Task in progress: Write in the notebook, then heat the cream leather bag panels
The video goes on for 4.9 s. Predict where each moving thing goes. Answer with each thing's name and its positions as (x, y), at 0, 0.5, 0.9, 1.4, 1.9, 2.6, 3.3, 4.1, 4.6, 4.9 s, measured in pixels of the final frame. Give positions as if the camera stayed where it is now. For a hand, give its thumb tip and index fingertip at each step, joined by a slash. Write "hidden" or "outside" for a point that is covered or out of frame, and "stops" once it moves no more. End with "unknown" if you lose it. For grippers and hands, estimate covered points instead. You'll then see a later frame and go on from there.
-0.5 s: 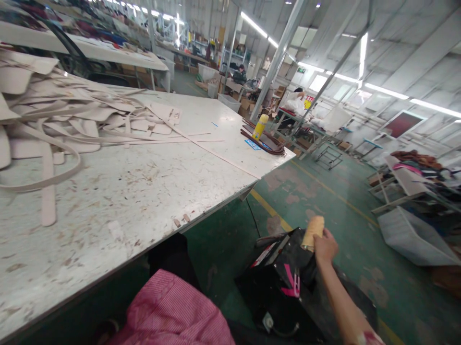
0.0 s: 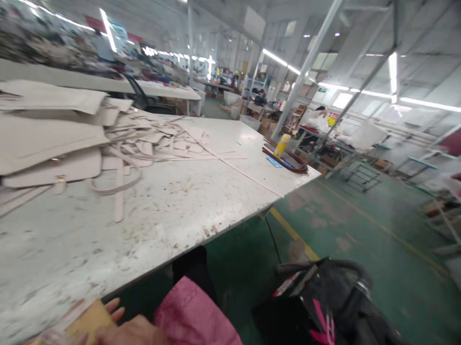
small notebook with tan cover: (244, 292) outside outside outside outside outside outside outside outside outside
thin green pen: hidden hidden hidden hidden hidden hidden outside (2, 335) (34, 291) (49, 286)

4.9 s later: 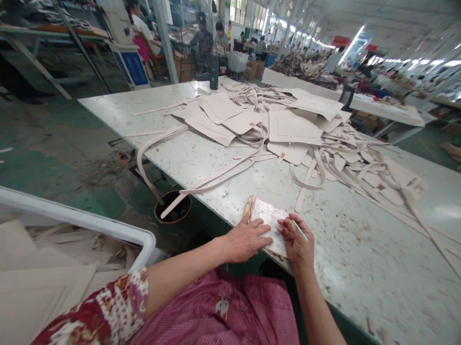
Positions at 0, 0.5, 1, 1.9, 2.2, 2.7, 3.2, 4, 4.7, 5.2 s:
small notebook with tan cover: (267, 225) (267, 217) (270, 210) (272, 210) (272, 210) stops
thin green pen: (300, 230) (314, 229) (313, 232) (312, 237) (306, 234) (306, 232) (302, 231) stops
left hand: (260, 253)/(275, 243) (273, 251)/(280, 230) (273, 235)/(279, 225) (270, 225)/(278, 224) (270, 224)/(278, 223) stops
right hand: (289, 223)/(291, 216) (298, 218)/(300, 218) (292, 222)/(292, 222) (290, 227)/(289, 232) (286, 227)/(285, 232) (285, 226)/(283, 229) (283, 225)/(281, 228) stops

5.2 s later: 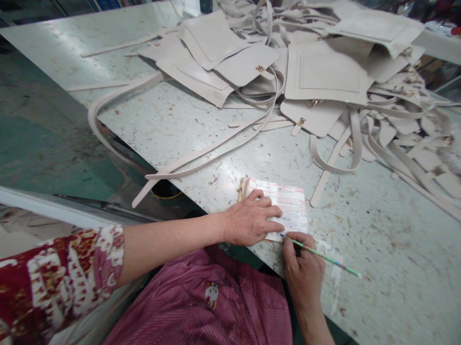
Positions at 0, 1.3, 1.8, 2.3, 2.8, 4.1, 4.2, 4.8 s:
small notebook with tan cover: (274, 209) (275, 209) (275, 209) (275, 209) (276, 211) (272, 225) (273, 224) (281, 217)
thin green pen: (321, 255) (323, 255) (322, 256) (323, 255) (342, 264) (337, 238) (337, 238) (346, 245)
left hand: (270, 233)/(283, 230) (269, 233)/(283, 231) (269, 233)/(282, 231) (269, 232)/(283, 231) (271, 234)/(286, 232) (254, 248)/(262, 240) (255, 249)/(263, 241) (263, 247)/(273, 242)
right hand: (288, 240)/(284, 244) (289, 241)/(286, 245) (289, 240)/(286, 242) (290, 240)/(286, 245) (303, 243)/(299, 245) (315, 223)/(310, 211) (316, 223)/(311, 212) (316, 232)/(308, 225)

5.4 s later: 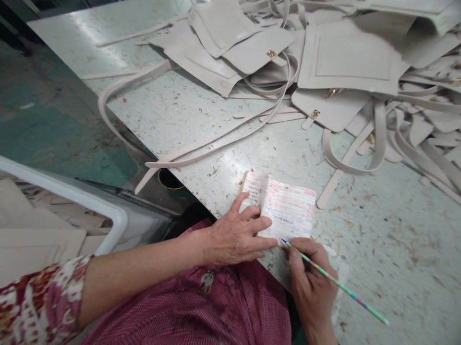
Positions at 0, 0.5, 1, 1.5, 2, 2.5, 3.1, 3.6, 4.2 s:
small notebook with tan cover: (278, 209) (278, 208) (278, 207) (278, 209) (277, 211) (275, 215) (271, 216) stops
thin green pen: (333, 281) (324, 277) (323, 276) (331, 278) (335, 281) (350, 276) (319, 282) (311, 280) (313, 276)
left hand: (261, 253)/(276, 244) (263, 250)/(276, 244) (262, 250)/(276, 244) (263, 251)/(277, 245) (263, 253)/(276, 247) (260, 261)/(273, 254) stops
right hand: (295, 250)/(292, 249) (289, 248)/(286, 250) (290, 248)/(286, 250) (295, 250)/(290, 251) (300, 251)/(297, 244) (313, 251)/(306, 240) (287, 257)/(285, 259) (282, 255)/(280, 256) (284, 254)/(283, 258)

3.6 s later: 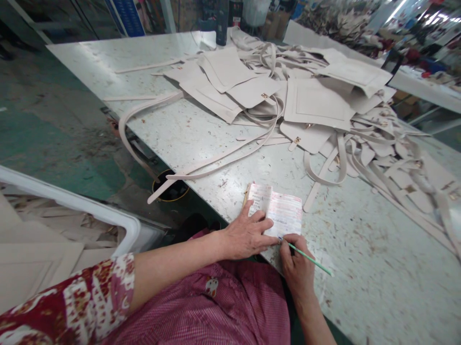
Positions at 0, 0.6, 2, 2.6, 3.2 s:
small notebook with tan cover: (274, 212) (274, 212) (275, 219) (277, 219) (283, 221)
thin green pen: (305, 256) (306, 253) (293, 222) hidden hidden
left hand: (269, 248)/(278, 242) (269, 248)/(280, 241) (251, 240)/(263, 242) (255, 241)/(269, 241) (271, 242)/(283, 220)
right hand: (284, 242)/(283, 244) (286, 242)/(284, 245) (282, 224)/(292, 198) (291, 221)/(302, 199) (315, 218)/(315, 204)

